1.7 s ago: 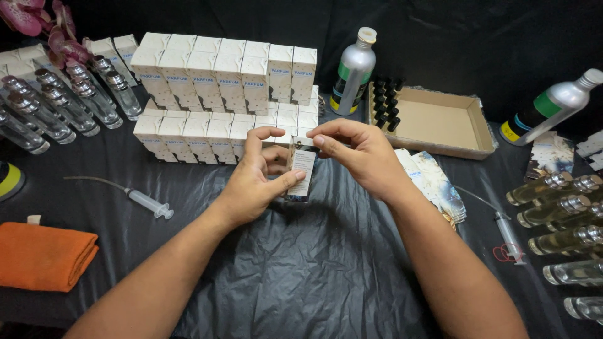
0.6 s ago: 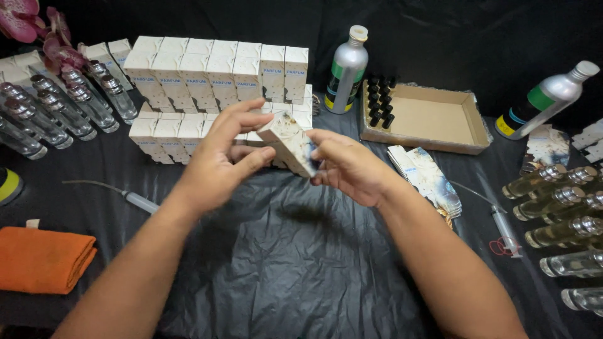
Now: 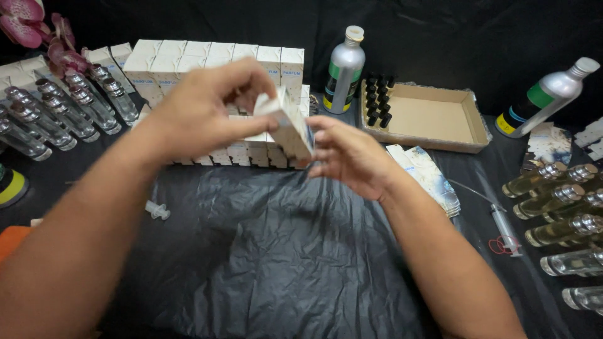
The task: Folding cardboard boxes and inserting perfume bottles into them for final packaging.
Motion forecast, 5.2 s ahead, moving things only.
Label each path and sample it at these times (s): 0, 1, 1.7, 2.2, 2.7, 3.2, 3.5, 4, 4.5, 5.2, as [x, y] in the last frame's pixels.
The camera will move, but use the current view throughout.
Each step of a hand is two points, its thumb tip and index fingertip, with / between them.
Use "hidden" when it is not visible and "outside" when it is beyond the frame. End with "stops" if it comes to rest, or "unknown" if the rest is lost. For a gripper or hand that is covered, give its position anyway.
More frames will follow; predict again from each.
white printed perfume box: [286, 126] [272, 91] [273, 88] [273, 88] [271, 86] stops
left hand: [275, 127]/[270, 105] [266, 87]/[267, 72] [282, 121]/[280, 110] [293, 109]/[283, 46] [278, 110]/[283, 48] [276, 104]/[281, 41] [276, 104]/[281, 40] [295, 94]/[296, 41] [294, 187]/[292, 186] [295, 191]/[296, 191]
right hand: [315, 139]/[294, 126] [347, 155]/[338, 144] [342, 157]/[338, 146] [342, 161]/[337, 147] [341, 163]/[337, 148] [341, 163]/[336, 148] [342, 164]/[337, 149] [348, 157]/[343, 142] [416, 168]/[423, 151] [427, 169]/[426, 151]

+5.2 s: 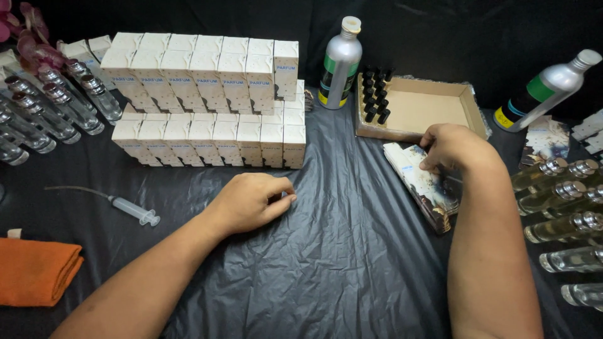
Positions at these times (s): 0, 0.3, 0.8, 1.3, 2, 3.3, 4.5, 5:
white printed perfume box: [422, 184] [423, 184] [421, 179] [416, 159] [289, 164] [285, 148] [287, 158] [286, 156]
left hand: [291, 196]/[291, 195] [291, 196]/[291, 195] [291, 197]/[292, 193] [289, 197]/[290, 197] [282, 162]/[293, 164] [293, 170]/[292, 171] [300, 181]/[299, 175] [298, 181]/[299, 174]
right hand: [426, 167]/[424, 148] [426, 166]/[424, 150] [425, 161]/[423, 145] [413, 138]/[410, 127] [314, 156]/[315, 146] [281, 171]/[288, 154] [291, 159]/[291, 150] [289, 170]/[292, 159]

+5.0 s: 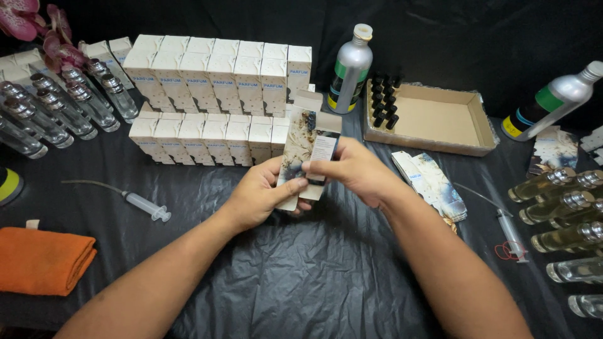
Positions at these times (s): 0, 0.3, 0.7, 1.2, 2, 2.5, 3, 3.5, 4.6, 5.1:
white printed perfume box: [308, 151] [311, 157] [313, 152] [304, 159] [300, 165] [299, 164] [301, 177] [304, 191] stops
left hand: [309, 181]/[309, 174] [310, 189]/[311, 180] [307, 191]/[304, 165] [282, 168]/[273, 135] [276, 156]/[266, 124] [294, 173]/[284, 128] [300, 179]/[299, 140] [303, 188]/[306, 158] [303, 188]/[306, 159] [298, 186]/[299, 154]
right hand: [301, 170]/[303, 159] [314, 150]/[316, 140] [333, 126]/[330, 127] [351, 156]/[331, 134] [306, 191]/[306, 155] [294, 182]/[314, 124] [306, 175]/[305, 148] [313, 146]/[308, 131] [316, 144]/[309, 132] [319, 142]/[307, 130]

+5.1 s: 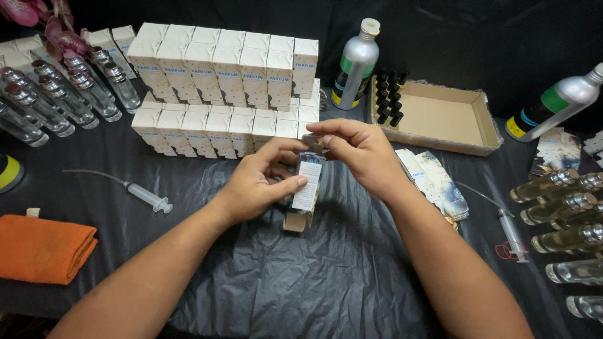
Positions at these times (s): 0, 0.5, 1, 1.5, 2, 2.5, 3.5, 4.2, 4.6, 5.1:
white printed perfume box: [306, 184] [302, 179] [294, 150] [309, 166] [304, 162] [303, 164] [311, 176] [313, 184] stops
left hand: [302, 181]/[304, 149] [299, 174]/[291, 138] [289, 159]/[269, 113] [303, 175]/[298, 133] [298, 169]/[291, 122] [298, 167]/[293, 124] [307, 181]/[309, 152] [310, 189]/[312, 159] stops
right hand: [324, 137]/[312, 125] [316, 147]/[303, 140] [314, 165]/[316, 114] [316, 161]/[322, 95] [310, 160]/[312, 123] [305, 160]/[300, 135] [324, 127]/[316, 111] [310, 138]/[309, 129] [314, 138]/[310, 127] [308, 137]/[305, 126]

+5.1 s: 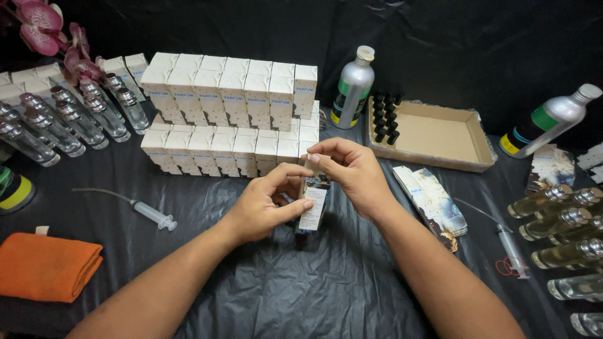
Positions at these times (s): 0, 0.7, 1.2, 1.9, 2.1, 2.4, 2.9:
white printed perfume box: [312, 201] [312, 200] [308, 192] [305, 199] [304, 195] [304, 184] [305, 179]
left hand: [309, 204]/[311, 176] [309, 203]/[310, 174] [306, 197]/[308, 163] [304, 202]/[316, 171] [302, 200]/[306, 158] [301, 190]/[293, 144] [304, 190]/[295, 148]
right hand: [308, 157]/[305, 146] [315, 157]/[308, 149] [328, 155]/[313, 145] [307, 181]/[304, 139] [315, 167]/[312, 126] [323, 157]/[317, 120] [320, 154]/[317, 118]

